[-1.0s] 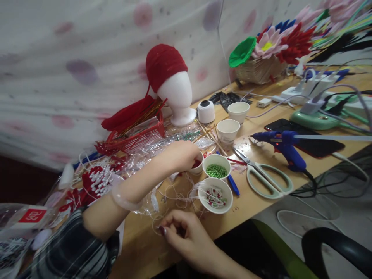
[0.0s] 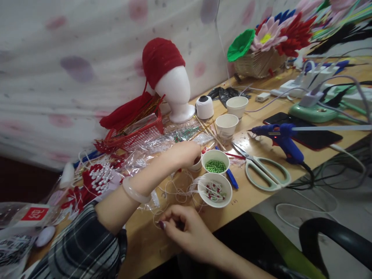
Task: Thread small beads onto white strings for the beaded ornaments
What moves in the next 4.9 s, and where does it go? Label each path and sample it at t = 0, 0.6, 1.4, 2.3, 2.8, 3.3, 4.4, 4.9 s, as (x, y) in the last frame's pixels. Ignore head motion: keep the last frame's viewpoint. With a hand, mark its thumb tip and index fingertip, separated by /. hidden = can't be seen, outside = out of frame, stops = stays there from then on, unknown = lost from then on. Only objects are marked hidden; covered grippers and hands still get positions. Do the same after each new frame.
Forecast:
left hand: (192, 163)/(191, 169) (189, 151)/(194, 153) (191, 165)/(193, 169) (153, 200)/(160, 202) (151, 204)/(161, 207) (153, 206)/(162, 205) (156, 205)/(159, 205) (155, 209)/(161, 207)
right hand: (159, 226)/(159, 230) (159, 224)/(161, 229) (159, 224)/(161, 229) (162, 211)/(166, 217) (160, 215)/(164, 221) stops

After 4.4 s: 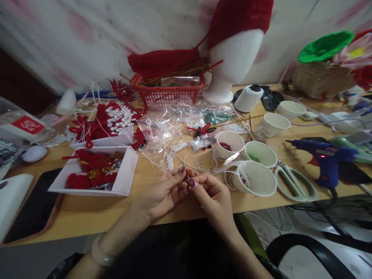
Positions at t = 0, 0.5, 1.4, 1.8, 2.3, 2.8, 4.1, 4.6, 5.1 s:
white beading string: (188, 178) (189, 178) (189, 178) (191, 179) (188, 185) (188, 177) (177, 190) (177, 181) (181, 179)
left hand: (190, 170)/(188, 171) (191, 173)/(190, 174) (194, 178)/(192, 177) (194, 180)/(189, 180) (193, 183)/(176, 191) (197, 179)/(178, 184) (189, 187)/(181, 192) unknown
right hand: (190, 180)/(189, 187) (190, 180)/(189, 187) (190, 182)/(185, 183) (190, 183)/(185, 185) (186, 191)/(178, 191) (185, 187)/(180, 186) (180, 195)/(175, 196) (181, 187)/(178, 194) (186, 185)/(180, 193)

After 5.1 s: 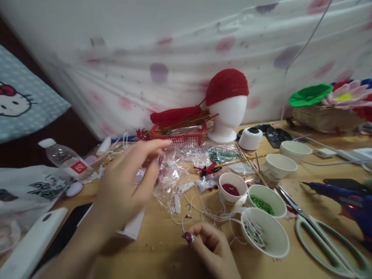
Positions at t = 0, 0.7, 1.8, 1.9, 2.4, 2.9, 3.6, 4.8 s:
crumpled clear plastic bag: (170, 175) (170, 175) (175, 176) (174, 177) (180, 180) (191, 181) (206, 188) (209, 189)
left hand: (162, 150)/(166, 145) (177, 167)/(177, 171) (159, 175)/(169, 172) (156, 175)/(167, 172) (170, 183)/(177, 177) (179, 190)/(185, 188) (195, 192)/(196, 187) (193, 191)/(197, 195)

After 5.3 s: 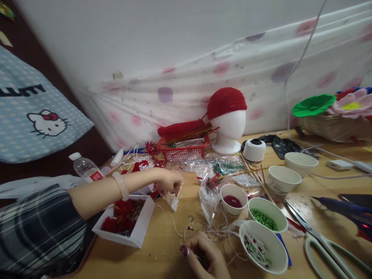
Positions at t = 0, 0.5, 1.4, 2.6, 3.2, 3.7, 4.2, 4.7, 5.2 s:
white beading string: (185, 236) (185, 237) (182, 236) (184, 225) (183, 226) (184, 226) (183, 227) (184, 228) (183, 231)
small clear bag of white beads: (173, 194) (178, 188) (173, 188) (176, 186) stops
left hand: (179, 198)/(176, 197) (181, 188)/(176, 190) (167, 183)/(167, 184) (183, 218)/(184, 218) (184, 219)/(183, 220) (184, 220)/(183, 219) (183, 221)/(181, 219) (183, 226)/(179, 223) (181, 230)/(178, 229)
right hand: (186, 246)/(184, 258) (185, 246)/(184, 258) (183, 245)/(186, 260) (186, 231)/(181, 240) (184, 230)/(180, 238) (186, 232)/(181, 235) (185, 231)/(182, 237) (185, 232)/(183, 238) (184, 240)/(179, 241)

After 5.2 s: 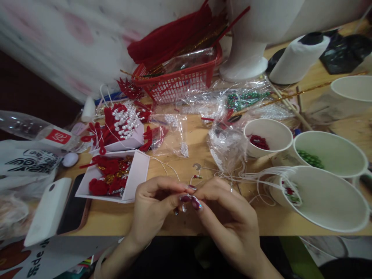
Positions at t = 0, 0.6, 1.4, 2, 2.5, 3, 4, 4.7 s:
white beading string: (192, 193) (189, 193) (188, 191) (172, 189) (160, 194) (175, 207) (175, 198) (176, 204)
left hand: (189, 193)/(184, 191) (185, 192)/(177, 190) (182, 190)/(183, 191) (113, 182)/(101, 181) (84, 188)/(65, 185) (168, 201)/(165, 202) (169, 171)/(176, 175) (174, 180)/(179, 183)
right hand: (195, 202)/(188, 207) (194, 201)/(186, 205) (189, 202)/(182, 201) (198, 196)/(193, 198) (204, 188)/(196, 177) (172, 214)/(171, 219) (184, 196)/(171, 188) (176, 198)/(166, 204)

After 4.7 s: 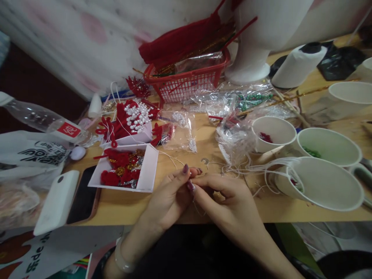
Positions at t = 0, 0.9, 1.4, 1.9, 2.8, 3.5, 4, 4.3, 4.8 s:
white beading string: (192, 190) (192, 184) (192, 187) (195, 189) (201, 190) (195, 188) (197, 189) (195, 187) (196, 186)
left hand: (192, 167)/(194, 172) (194, 167)/(196, 174) (193, 171)/(198, 177) (196, 176)/(196, 183) (205, 189)/(198, 188) (196, 181)/(194, 183) (200, 176)/(197, 182) (191, 170)/(190, 180) (184, 163)/(184, 194)
right hand: (191, 185)/(182, 190) (191, 186)/(181, 194) (190, 189)/(182, 197) (194, 192)/(195, 208) (194, 198)/(209, 216) (194, 193)/(197, 213) (196, 188)/(188, 196) (196, 187)/(186, 193) (204, 187)/(192, 186)

